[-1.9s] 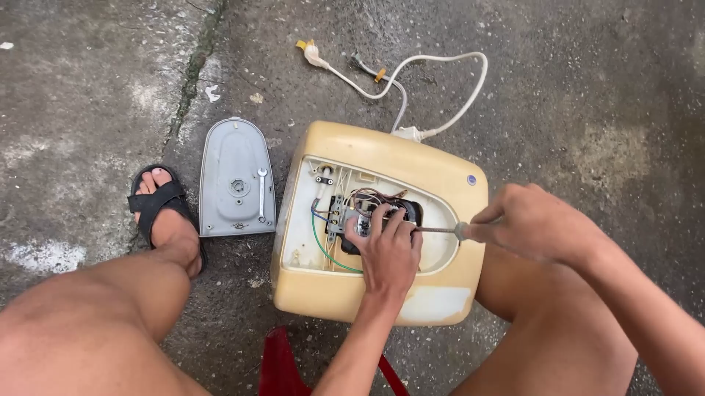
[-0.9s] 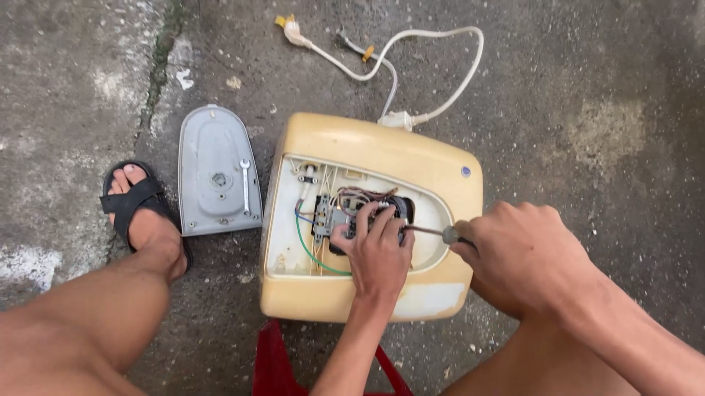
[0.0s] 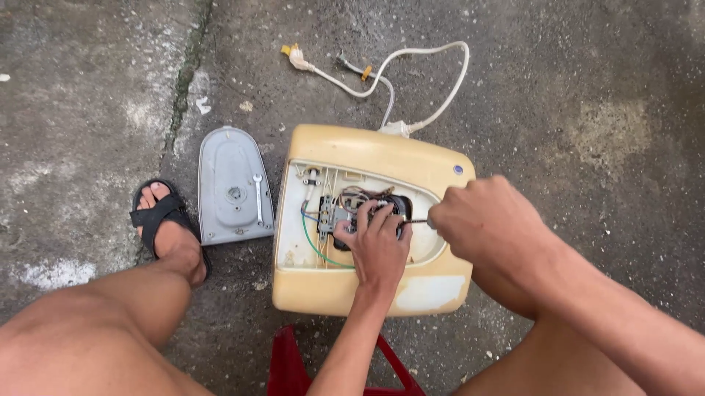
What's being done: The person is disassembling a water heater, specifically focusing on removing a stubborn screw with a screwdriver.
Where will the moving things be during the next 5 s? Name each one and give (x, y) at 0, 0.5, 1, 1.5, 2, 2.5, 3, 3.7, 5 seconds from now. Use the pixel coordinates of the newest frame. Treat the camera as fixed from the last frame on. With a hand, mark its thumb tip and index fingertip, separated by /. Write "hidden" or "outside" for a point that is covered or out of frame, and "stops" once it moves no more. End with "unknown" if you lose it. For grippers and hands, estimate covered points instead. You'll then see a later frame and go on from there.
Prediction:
gray-handled screwdriver: (425, 221) (456, 226) (446, 233) (446, 229) (442, 231) (440, 230) (439, 228) (439, 222) (437, 222)
right hand: (456, 229)/(468, 235) (464, 228)/(464, 222) (439, 226)/(451, 233) (449, 236)/(446, 223) (459, 240)/(449, 232) (451, 238)/(442, 224) (451, 236)/(441, 223) (460, 229)/(438, 227) (451, 228)/(442, 221)

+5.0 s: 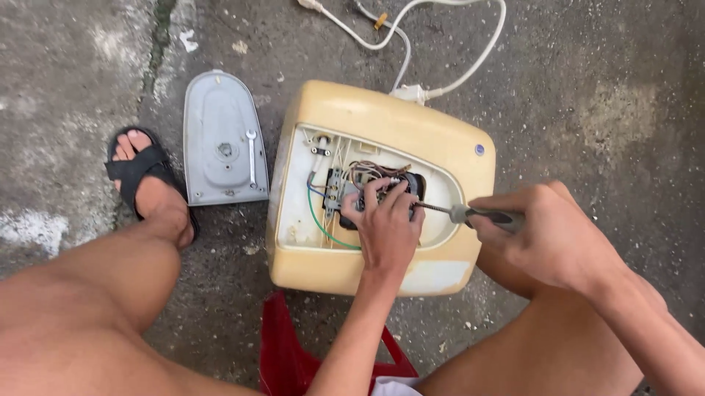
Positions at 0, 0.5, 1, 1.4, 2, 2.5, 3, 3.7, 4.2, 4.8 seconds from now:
gray-handled screwdriver: (464, 213) (462, 216) (446, 212) (473, 214) (463, 214) (476, 226) (480, 231) (490, 271) (534, 315) (537, 343)
left hand: (419, 203)/(415, 203) (420, 205)/(416, 204) (416, 202)/(414, 206) (420, 202)/(416, 202) (423, 205)/(419, 204) (418, 201)/(418, 200) (456, 199)/(457, 207) (515, 223)/(509, 233) (540, 226)/(528, 213) (483, 199)/(483, 167)
right hand: (480, 223)/(468, 212) (477, 229)/(472, 234) (452, 226)/(461, 236) (493, 214)/(491, 225) (469, 215)/(469, 216) (496, 247)/(467, 214) (486, 250)/(464, 217) (488, 309)/(472, 282) (543, 354)/(516, 338) (562, 375)/(537, 373)

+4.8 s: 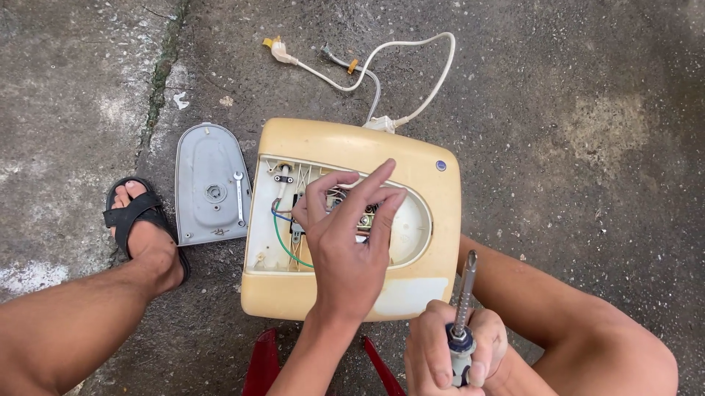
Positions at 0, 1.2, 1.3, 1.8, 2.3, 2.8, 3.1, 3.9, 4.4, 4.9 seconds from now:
gray-handled screwdriver: (459, 335) (444, 324) (444, 324) (433, 327) (427, 324) (426, 315) (431, 267) (430, 238) (399, 218) (404, 220)
left hand: (398, 197)/(391, 167) (313, 179)/(309, 206) (317, 183)/(327, 199) (316, 172)/(344, 175) (315, 177)/(320, 189) (284, 179)/(235, 128) (370, 222)/(376, 179) (366, 231)/(364, 224) (390, 227)/(380, 214) (388, 218)/(382, 222)
right hand: (486, 367)/(458, 366) (466, 364)/(430, 365) (466, 363)/(430, 364) (455, 368)/(413, 364) (451, 364)/(408, 359) (449, 361)/(404, 341) (429, 262)/(411, 260) (426, 234)/(425, 234) (413, 216)/(428, 221) (396, 227)/(393, 202)

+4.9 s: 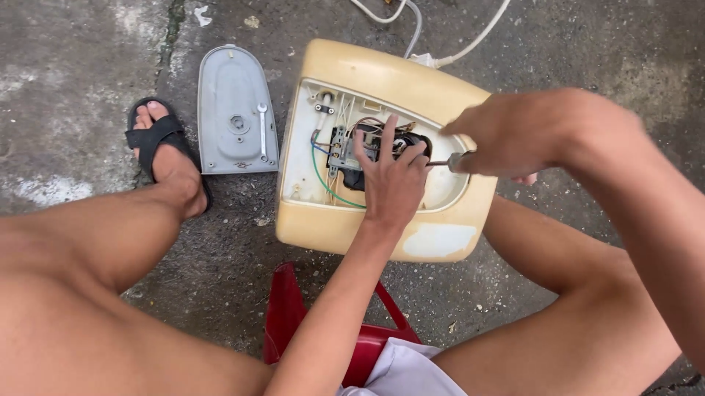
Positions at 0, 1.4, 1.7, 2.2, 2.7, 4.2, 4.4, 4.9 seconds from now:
gray-handled screwdriver: (458, 163) (442, 163) (467, 154) (451, 158) (533, 170) (489, 160) (483, 165) (478, 167)
left hand: (428, 164)/(421, 168) (417, 150)/(420, 161) (421, 151)/(419, 165) (418, 151)/(418, 167) (454, 171)/(450, 171) (425, 169)/(424, 156) (425, 168)/(423, 153) (421, 173)/(418, 183)
right hand: (453, 169)/(445, 144) (425, 136)/(422, 149) (498, 114)/(483, 140) (433, 135)/(429, 146) (645, 141)/(622, 167) (514, 130)/(533, 140) (501, 161)/(522, 154) (475, 164)/(476, 173)

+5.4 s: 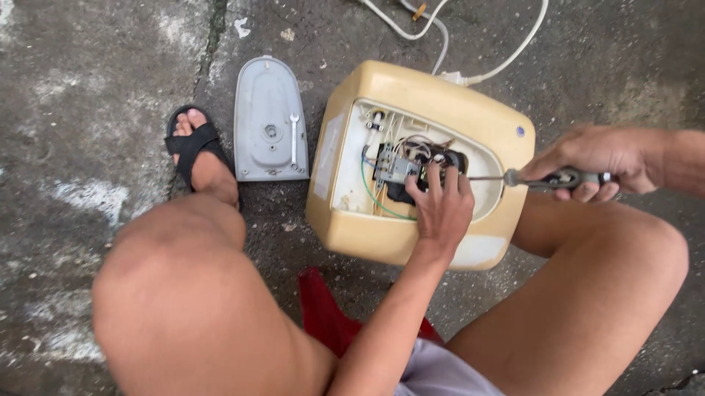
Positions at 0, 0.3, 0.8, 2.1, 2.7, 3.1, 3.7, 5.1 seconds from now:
gray-handled screwdriver: (527, 178) (518, 177) stops
left hand: (451, 183)/(460, 192) (450, 179)/(462, 191) (452, 179)/(462, 188) (457, 177)/(463, 178) (457, 178)/(462, 178) (462, 182)/(462, 177) (460, 176)/(460, 171) (458, 174)/(461, 178)
right hand: (525, 176)/(530, 194) (515, 184)/(506, 199) (514, 181)/(507, 192) (517, 177)/(521, 195) (516, 181)/(523, 196) (503, 177)/(530, 200) (518, 178)/(516, 197) (524, 185)/(525, 197)

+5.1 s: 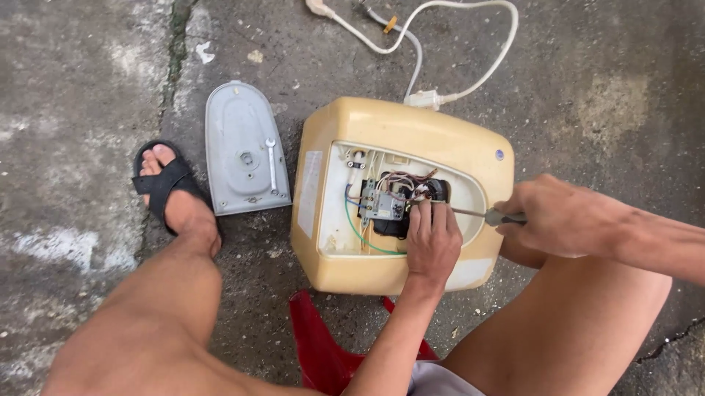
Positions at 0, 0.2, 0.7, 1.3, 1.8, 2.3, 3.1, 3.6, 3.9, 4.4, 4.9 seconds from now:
gray-handled screwdriver: (496, 217) (497, 222) (499, 217) (479, 218) (519, 221) (544, 242) (526, 238) (541, 237) (511, 233) (517, 221) (527, 233)
left hand: (440, 210)/(443, 212) (440, 210)/(446, 220) (457, 213)/(444, 207) (452, 211)/(444, 207) (453, 214)/(449, 223) (452, 210)/(447, 215) (445, 212)/(442, 210) (450, 211)/(444, 212) stops
right hand: (506, 227)/(507, 237) (504, 234)/(499, 236) (509, 225)/(531, 238) (515, 218)/(528, 232) (522, 201)/(545, 207) (544, 250)/(539, 225) (519, 243)/(525, 218) (512, 256)/(538, 191) (519, 217)/(536, 200) (511, 241)/(522, 212) (514, 249)/(528, 209)

